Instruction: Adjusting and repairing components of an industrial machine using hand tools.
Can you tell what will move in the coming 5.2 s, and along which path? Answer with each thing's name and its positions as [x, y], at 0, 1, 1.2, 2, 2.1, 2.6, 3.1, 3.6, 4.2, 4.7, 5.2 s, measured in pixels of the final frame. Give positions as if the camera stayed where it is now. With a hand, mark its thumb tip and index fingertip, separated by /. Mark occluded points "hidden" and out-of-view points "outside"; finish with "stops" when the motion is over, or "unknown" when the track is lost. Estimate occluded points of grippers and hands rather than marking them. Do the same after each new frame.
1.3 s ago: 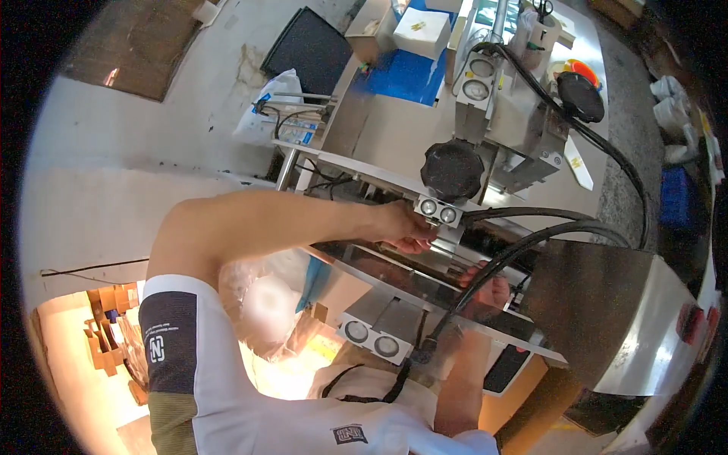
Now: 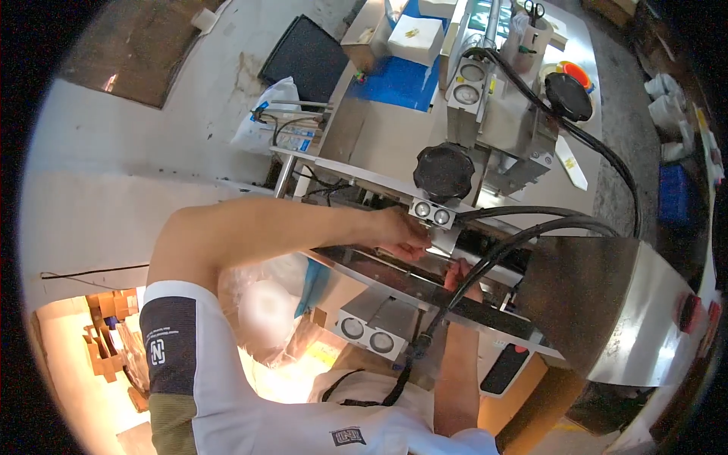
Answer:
slim silver wrench: [450, 259] [460, 265] [460, 261] [458, 266] [460, 266] [453, 261] [460, 264] [455, 260] [469, 261] [474, 260] [477, 269]
right hand: [474, 265]/[469, 269] [482, 276]/[488, 269] [471, 271]/[475, 268] [486, 280]/[480, 274] [489, 274]/[482, 270] [480, 266]/[473, 267] [491, 275]/[492, 272] [485, 268]/[478, 271] [495, 270]/[494, 268] [501, 268]/[500, 264] [503, 267]/[491, 258]

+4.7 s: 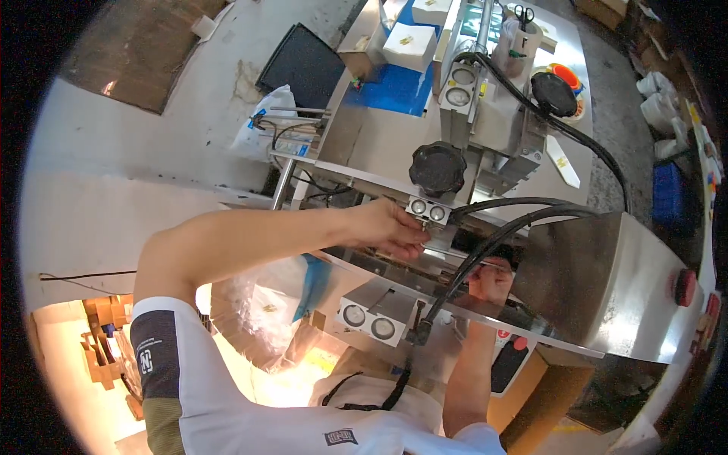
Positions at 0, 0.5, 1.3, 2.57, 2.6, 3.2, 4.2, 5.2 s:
slim silver wrench: [471, 258] [474, 264] [471, 283] [472, 278] [472, 278] [486, 270] [462, 319] [455, 315]
left hand: [428, 239]/[429, 244] [423, 234]/[425, 240] [420, 240]/[426, 239] [423, 234]/[428, 236] [422, 234]/[427, 237] [424, 236]/[427, 238] [311, 265]/[315, 250] [456, 331]/[440, 323]
right hand: [497, 265]/[496, 261] [499, 261]/[488, 253] [480, 303]/[459, 283] [494, 305]/[452, 279] [494, 308]/[453, 282] [500, 282]/[487, 271] [491, 318]/[484, 309] [453, 346]/[460, 340]

